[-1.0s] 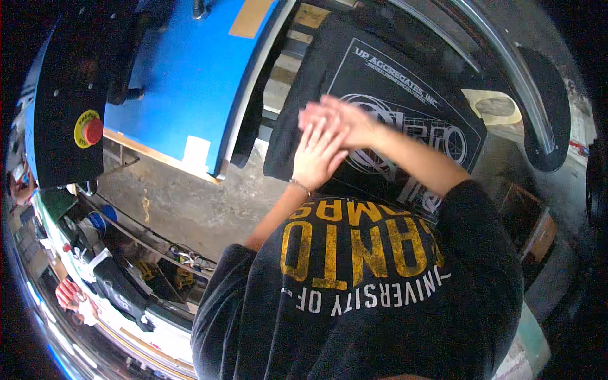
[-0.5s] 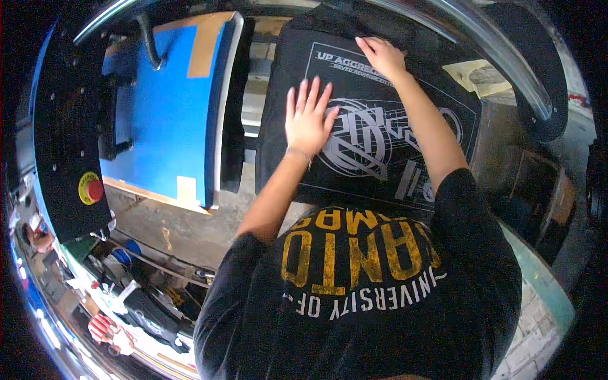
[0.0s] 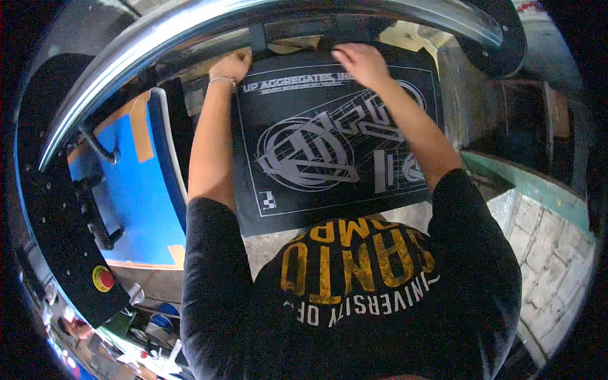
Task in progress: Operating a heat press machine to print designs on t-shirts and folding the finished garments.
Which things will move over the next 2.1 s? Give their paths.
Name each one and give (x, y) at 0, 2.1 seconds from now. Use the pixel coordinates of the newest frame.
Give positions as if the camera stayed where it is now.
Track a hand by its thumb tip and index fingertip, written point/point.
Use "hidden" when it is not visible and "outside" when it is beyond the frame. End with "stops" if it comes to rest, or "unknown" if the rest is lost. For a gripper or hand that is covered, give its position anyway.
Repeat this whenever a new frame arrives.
black t-shirt with white printed design: (337, 141) (315, 148)
left hand: (251, 54)/(244, 55) (123, 268)/(112, 283)
right hand: (335, 55)/(337, 47) (545, 297)/(545, 300)

